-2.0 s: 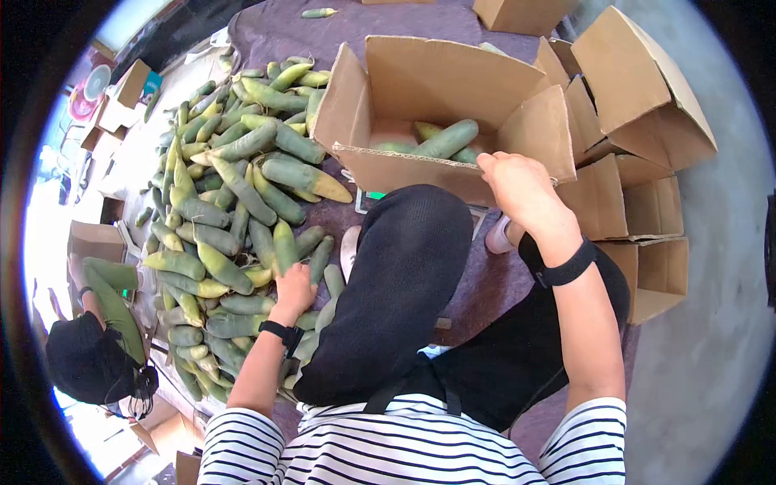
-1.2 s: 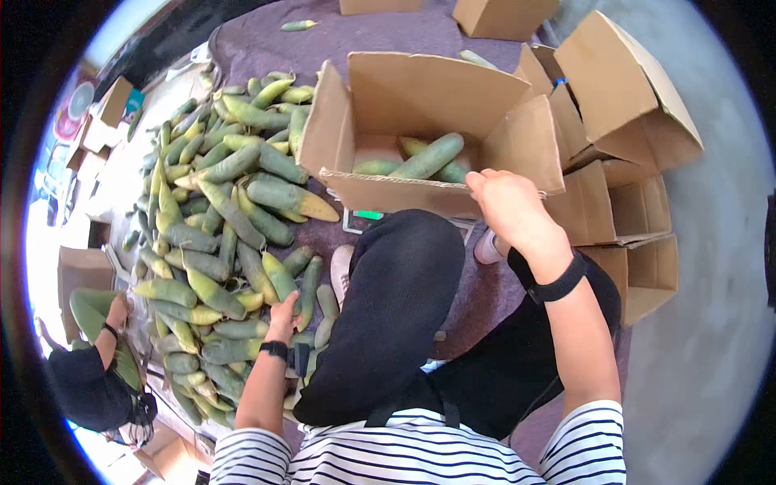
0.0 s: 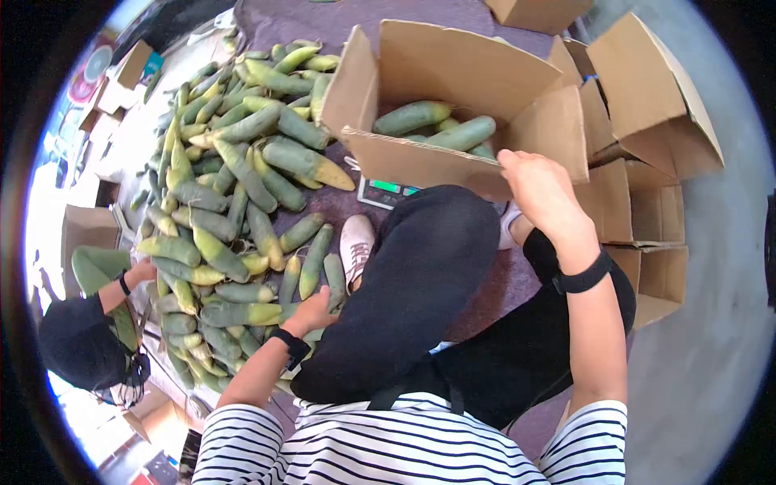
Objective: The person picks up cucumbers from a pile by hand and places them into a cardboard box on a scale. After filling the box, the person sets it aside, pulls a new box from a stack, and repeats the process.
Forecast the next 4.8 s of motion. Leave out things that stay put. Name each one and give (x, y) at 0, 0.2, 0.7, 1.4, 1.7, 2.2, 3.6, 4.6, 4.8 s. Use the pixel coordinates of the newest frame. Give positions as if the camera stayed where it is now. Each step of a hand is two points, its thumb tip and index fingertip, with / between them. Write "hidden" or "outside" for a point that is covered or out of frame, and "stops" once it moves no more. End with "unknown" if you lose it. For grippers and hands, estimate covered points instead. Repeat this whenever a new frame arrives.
green cucumber with yellow end: (240, 314) (240, 314) (240, 314) (280, 273) (266, 240) (419, 83) (450, 118) stops
left hand: (340, 316)/(326, 296) (345, 310)/(324, 290) (339, 313)/(344, 292) (296, 288)/(276, 265) (276, 248)/(259, 231) (335, 91)/(327, 74) (297, 237)/(289, 240) (430, 285)/(429, 210) (395, 294)/(373, 199)

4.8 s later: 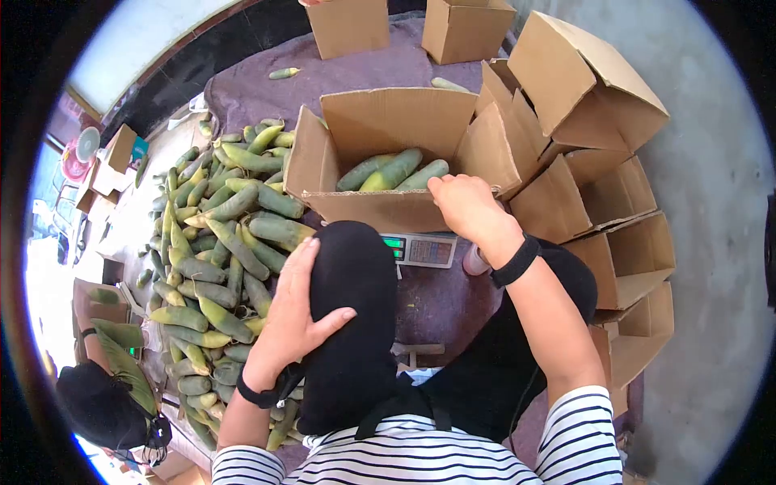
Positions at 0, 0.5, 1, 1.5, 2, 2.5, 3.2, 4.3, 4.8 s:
tapered yellow-green cucumber: (226, 320) (226, 320) (226, 320) (226, 320) (224, 318) (229, 309) (374, 151) (388, 177) (388, 177)
left hand: (350, 314)/(317, 244) (274, 318)/(232, 274) unknown
right hand: (444, 199)/(442, 193) (449, 187)/(451, 178) (555, 282)/(556, 263) (548, 270)/(551, 264) (566, 270)/(563, 264) (568, 270)/(568, 266) (568, 279)/(570, 273) stops

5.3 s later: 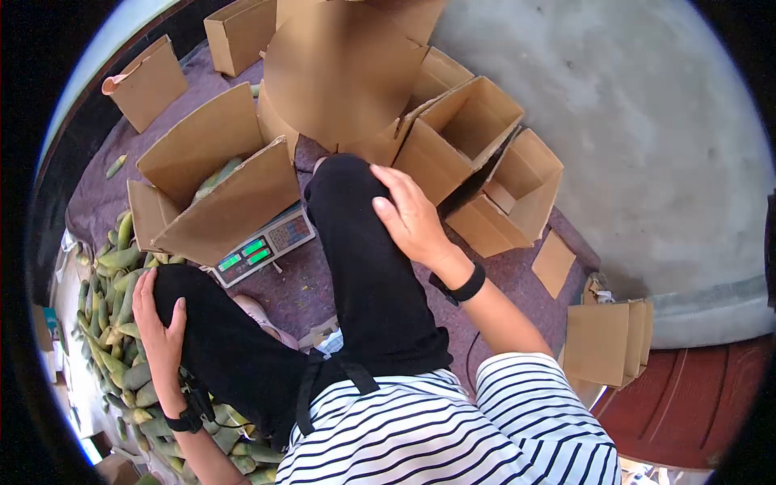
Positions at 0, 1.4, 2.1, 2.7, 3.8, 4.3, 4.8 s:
open cardboard box: (218, 179) (218, 179) (223, 173) (219, 165) (520, 338) (508, 341) (508, 341)
open cardboard box: (509, 194) (509, 194) (509, 194) (509, 194) (509, 194) (509, 194) (476, 216)
left hand: (174, 304)/(151, 270) (144, 208)/(139, 194) (147, 214)/(140, 229) (152, 208)/(151, 214) (271, 135)/(264, 148) (244, 157)/(236, 168) (235, 169)/(225, 176)
right hand: (380, 203)/(380, 171) (566, 258)/(570, 246) (246, 290)/(215, 288) (275, 117)/(291, 116) (547, 391)/(549, 397) (549, 234)/(563, 227) (484, 214)/(482, 222)

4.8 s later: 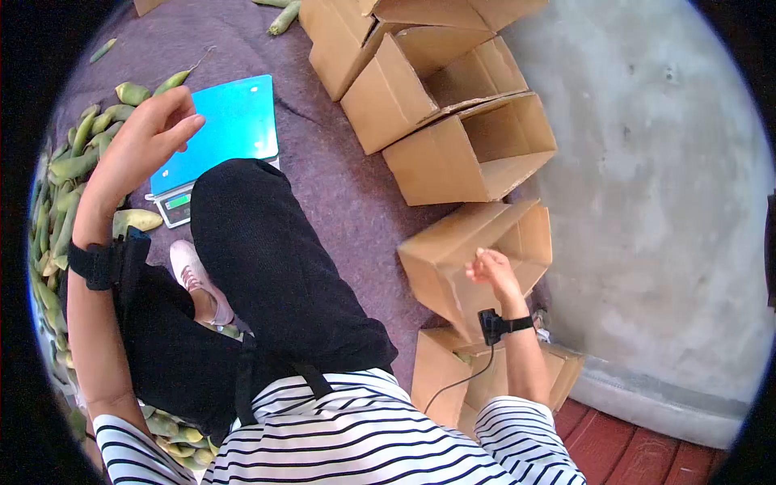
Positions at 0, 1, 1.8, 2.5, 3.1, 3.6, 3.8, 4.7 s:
open cardboard box: (475, 261) (331, 198) (140, 114) (74, 177) (164, 97) (175, 92) (178, 91) (174, 100)
light green cucumber: hidden hidden (108, 360) (108, 360) (116, 352) (109, 355) (69, 322) (171, 92)
left hand: (199, 121)/(183, 128) (98, 77)/(99, 86) unknown
right hand: (480, 250)/(472, 253) (329, 273)/(335, 261) (131, 137)/(133, 124) unknown

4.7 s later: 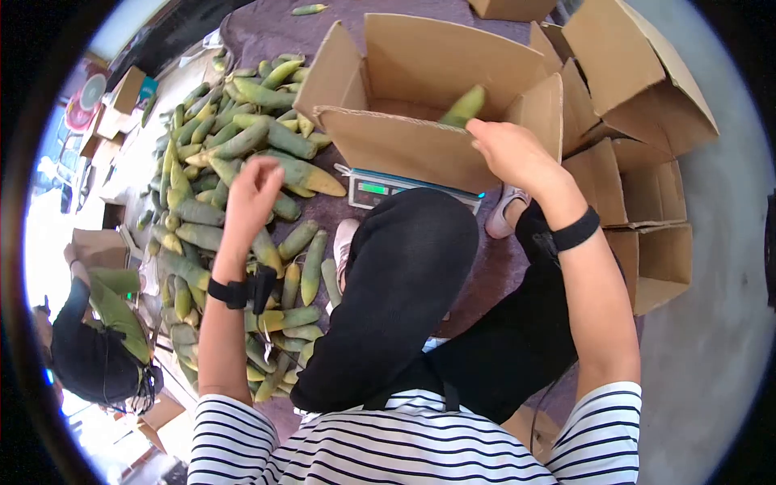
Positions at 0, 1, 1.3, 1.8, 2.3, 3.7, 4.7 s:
short green cucumber: (298, 239) (302, 234) (304, 232) (307, 234) (265, 223) (251, 269) (249, 272)
long cucumber with yellow end: (184, 269) (184, 269) (184, 269) (184, 269) (184, 269) (184, 269) (215, 271)
left hand: (280, 172)/(277, 166) (308, 250)/(301, 240) (305, 240)/(298, 222) (301, 242)/(301, 225) (255, 233)/(237, 221) (265, 278)/(256, 269) (225, 277)/(231, 282)

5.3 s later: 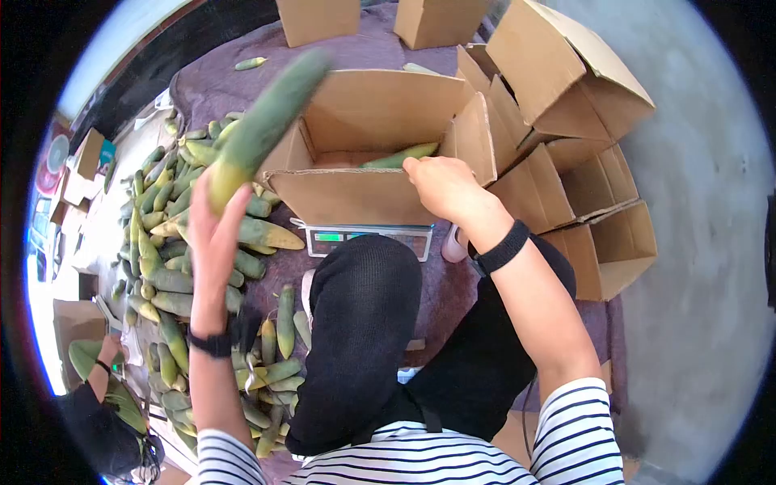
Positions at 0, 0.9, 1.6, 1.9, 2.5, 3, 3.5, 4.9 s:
thick green cucumber: (213, 380) (213, 380) (225, 361) (251, 338) (343, 133) hidden hidden hidden
slender green cucumber: (285, 320) (285, 320) (285, 320) (285, 320) (285, 320) (285, 320) (285, 313) (367, 137)
left hand: (242, 189)/(226, 167) (268, 384)/(257, 373) (260, 385)/(254, 366) (251, 341)/(237, 331) (296, 132)/(289, 118) (285, 315)/(276, 306) (295, 339)/(280, 336) (252, 229)/(243, 213)

